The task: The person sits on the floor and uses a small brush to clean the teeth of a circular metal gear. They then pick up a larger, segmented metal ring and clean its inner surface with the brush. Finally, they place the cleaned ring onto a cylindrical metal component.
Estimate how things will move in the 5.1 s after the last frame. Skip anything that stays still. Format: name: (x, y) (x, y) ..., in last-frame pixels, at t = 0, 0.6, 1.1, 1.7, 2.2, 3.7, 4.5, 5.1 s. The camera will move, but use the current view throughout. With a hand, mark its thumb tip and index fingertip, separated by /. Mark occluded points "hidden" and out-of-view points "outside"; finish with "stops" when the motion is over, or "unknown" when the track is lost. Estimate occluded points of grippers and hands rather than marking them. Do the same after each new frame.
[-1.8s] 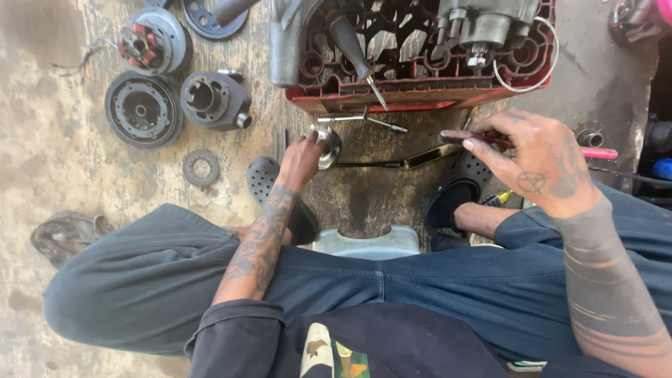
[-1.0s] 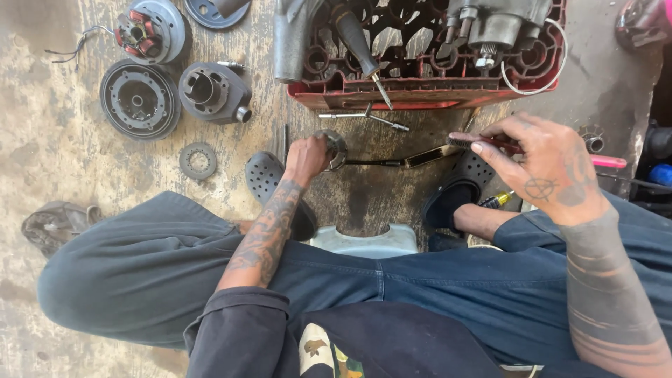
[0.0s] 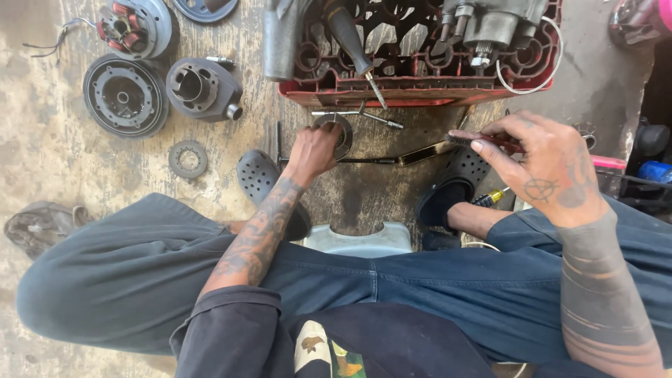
left hand: (321, 145)/(339, 126) (346, 142)/(338, 127) (335, 156)/(345, 139) (326, 148)/(343, 129) (325, 145)/(344, 135) (320, 142)/(335, 124) (327, 134)/(326, 123) (328, 149)/(339, 135)

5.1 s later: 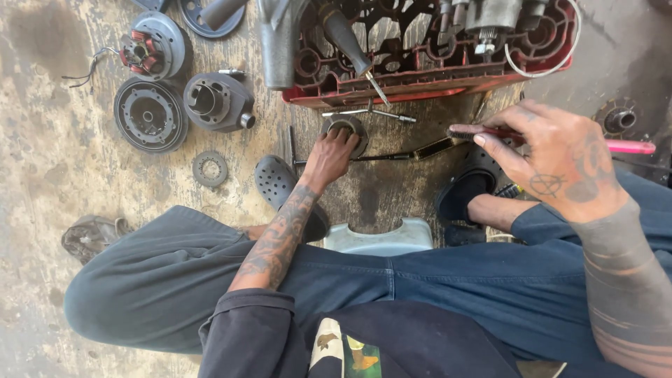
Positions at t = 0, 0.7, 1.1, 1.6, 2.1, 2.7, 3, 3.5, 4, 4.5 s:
small brush with pink handle: (551, 139) (552, 140) (550, 142) (552, 136) (555, 137) (558, 134) (555, 134) (568, 135) stops
round clutch assembly with geared shaft: (344, 136) (348, 147) (340, 151) (346, 145) (351, 146) stops
left hand: (341, 151)/(352, 137) (347, 153)/(357, 143) (345, 145)/(349, 135) (350, 151)/(356, 136) (352, 156)/(363, 148) (349, 158)/(364, 150) (342, 152)/(358, 142) (339, 146)/(354, 137) (344, 150)/(365, 140) (339, 151)/(356, 145)
right hand: (481, 137)/(491, 132) (481, 138)/(489, 133) (482, 138)/(492, 131) (481, 134)/(491, 127) (482, 132)/(493, 124) (486, 131)/(497, 121) (484, 131)/(493, 119) (497, 127)/(508, 123) (489, 129)/(500, 123) (492, 129)/(500, 122)

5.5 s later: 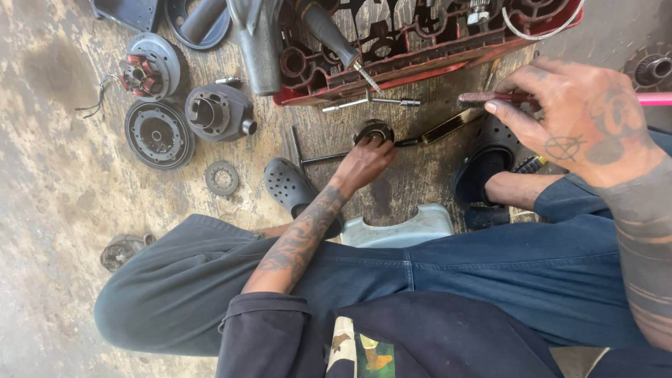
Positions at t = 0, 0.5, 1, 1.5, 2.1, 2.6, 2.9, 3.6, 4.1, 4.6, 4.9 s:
small brush with pink handle: (575, 99) (581, 97) (575, 99) (565, 99) (563, 94) (561, 100) (566, 94) (564, 96) (566, 97) (487, 117) (461, 101)
round clutch assembly with geared shaft: (374, 138) (369, 128) (348, 139) (342, 134) (362, 132) (360, 137) (366, 132) (363, 140) (360, 137) (360, 138) (383, 141)
left hand: (377, 159)/(392, 150) (366, 146)/(385, 136) (339, 149)/(333, 128) (329, 139)/(333, 135) (349, 149)/(363, 136) (352, 147)/(369, 134) (355, 142)/(374, 135) (368, 139)/(362, 122) (363, 132)/(349, 125) (364, 143)/(353, 137) (380, 151)/(369, 143)
right hand: (495, 103)/(504, 92) (497, 98)/(507, 89) (494, 100)/(506, 84) (487, 105)/(502, 94) (484, 103)/(499, 89) (485, 103)/(500, 91) (488, 101)/(503, 87) (487, 97)/(507, 87) (488, 97)/(507, 88) (447, 129)/(448, 117) (417, 122)/(422, 97)

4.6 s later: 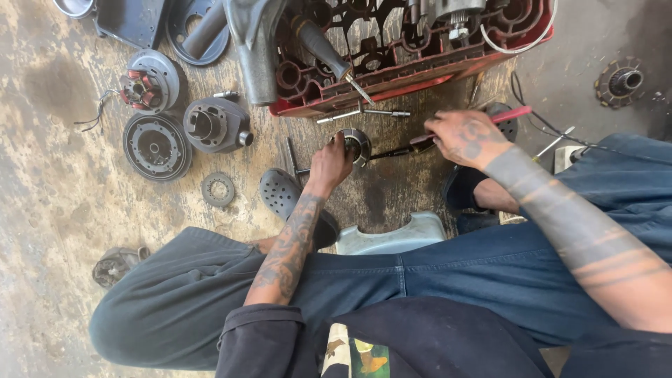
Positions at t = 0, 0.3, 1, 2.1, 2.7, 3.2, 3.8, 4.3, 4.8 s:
small brush with pink handle: (471, 126) (445, 111) (421, 121) stops
round clutch assembly with geared shaft: (352, 148) (371, 149) (376, 164) (381, 178) (405, 210) (400, 202) (403, 200) (400, 205) (402, 207)
left hand: (355, 152)/(345, 147) (369, 158)/(359, 151) (378, 179)/(371, 170) (325, 164)/(374, 135) (373, 183)/(410, 154) (363, 161)/(395, 150) (371, 156)/(405, 150) (367, 155)/(407, 147) (372, 159)/(411, 152)
right hand: (434, 138)/(434, 127) (403, 130)/(408, 107) (382, 199)/(381, 142) (393, 214)/(389, 163) (398, 270)/(384, 150) (396, 260)/(386, 154) (410, 262)/(406, 140) (400, 261)/(404, 149) (397, 262)/(405, 151)

